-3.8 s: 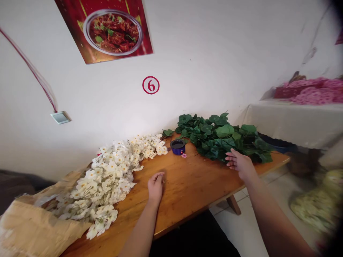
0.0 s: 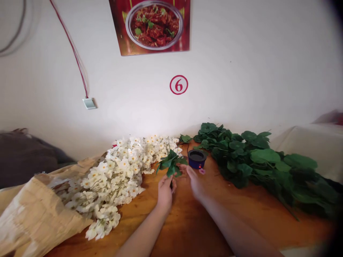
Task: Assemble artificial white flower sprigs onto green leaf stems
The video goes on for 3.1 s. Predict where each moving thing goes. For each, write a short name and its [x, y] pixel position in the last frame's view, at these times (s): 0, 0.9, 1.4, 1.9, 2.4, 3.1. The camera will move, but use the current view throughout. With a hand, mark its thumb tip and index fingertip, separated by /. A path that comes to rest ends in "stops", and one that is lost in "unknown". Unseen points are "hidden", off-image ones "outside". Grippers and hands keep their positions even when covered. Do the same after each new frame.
green artificial leaf stem: [172, 163] [165, 158] [165, 162] [164, 163] [162, 166] [166, 163]
left hand: [173, 173]/[176, 176] [169, 168]/[170, 170] [165, 168]/[164, 170] [167, 169]/[167, 172] [164, 173]/[164, 175] [168, 169]/[167, 173]

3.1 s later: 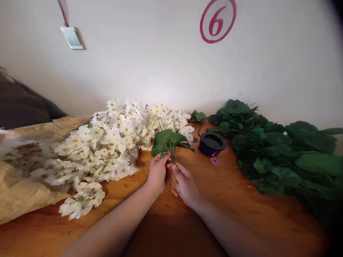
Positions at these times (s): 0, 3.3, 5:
left hand: [170, 154]/[168, 158] [169, 161]/[168, 161] [167, 151]/[165, 162]

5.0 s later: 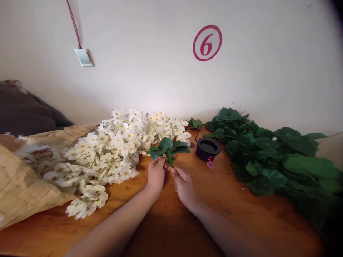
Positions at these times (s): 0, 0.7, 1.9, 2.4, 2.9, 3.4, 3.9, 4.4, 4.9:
green artificial leaf stem: [169, 151] [170, 150] [174, 154] [174, 156] [173, 156] [173, 154] [168, 152] [170, 151] [171, 149]
left hand: [166, 155]/[164, 165] [169, 157]/[165, 162] [169, 157]/[166, 162] [168, 160]/[168, 162] [167, 160]/[169, 162] [166, 160]/[165, 163] [166, 155]/[160, 164] [167, 154]/[165, 159] [167, 158]/[169, 156]

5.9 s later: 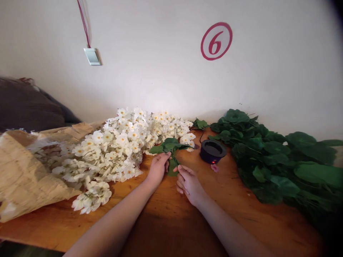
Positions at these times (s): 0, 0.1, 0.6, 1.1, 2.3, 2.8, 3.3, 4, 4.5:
green artificial leaf stem: [171, 151] [170, 151] [171, 152] [170, 152] [169, 161] [168, 161] [170, 162] [175, 159] [179, 158]
left hand: [170, 153]/[169, 163] [171, 152]/[168, 163] [168, 156]/[165, 165] [168, 156]/[164, 164] [166, 163]/[163, 165] [167, 164]/[164, 165] [171, 168]/[166, 174] [169, 162]/[171, 162] [172, 163]/[170, 163]
right hand: [178, 165]/[176, 171] [177, 166]/[175, 172] [176, 167]/[172, 173] [175, 167]/[171, 174] [173, 176]/[174, 182] [172, 179]/[174, 183] [171, 177]/[176, 180] [178, 172]/[178, 177] [181, 176]/[183, 179]

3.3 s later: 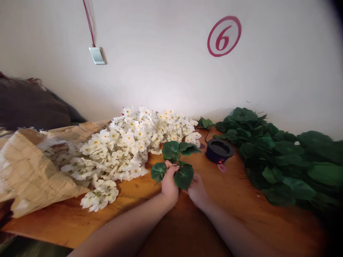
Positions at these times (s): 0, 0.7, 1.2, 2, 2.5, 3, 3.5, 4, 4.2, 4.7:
green artificial leaf stem: [176, 161] [182, 158] [186, 157] [186, 156] [187, 152] [188, 152] [189, 150] [190, 149] [190, 150] [193, 152]
left hand: [178, 167]/[173, 173] [176, 161]/[177, 161] [179, 162]/[177, 162] [179, 163]/[182, 160] [175, 159]/[177, 154] [171, 155]/[166, 158] [161, 150]/[161, 155] [179, 157]/[181, 157] [181, 159]/[182, 162] [185, 165]/[185, 158]
right hand: [178, 176]/[183, 180] [185, 171]/[185, 176] [188, 175]/[190, 179] [190, 166]/[188, 175] [188, 165]/[190, 174] [189, 164]/[192, 172] [192, 161]/[190, 169] [191, 161]/[187, 167] [190, 160]/[185, 163] [192, 158]/[194, 167]

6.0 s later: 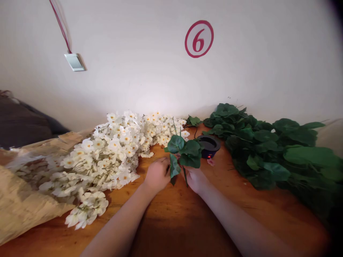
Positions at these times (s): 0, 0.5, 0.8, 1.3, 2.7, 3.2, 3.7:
green artificial leaf stem: [182, 153] [178, 153] [176, 154] [174, 156] [176, 159] stops
left hand: [172, 167]/[173, 167] [168, 169]/[171, 167] [168, 169]/[171, 169] [168, 171]/[172, 172] [176, 167]/[172, 174] [178, 167]/[174, 174] [178, 167]/[176, 175]
right hand: [180, 163]/[181, 162] [180, 159]/[182, 168] [179, 161]/[182, 170] [177, 165]/[177, 170] [181, 165]/[180, 170] unknown

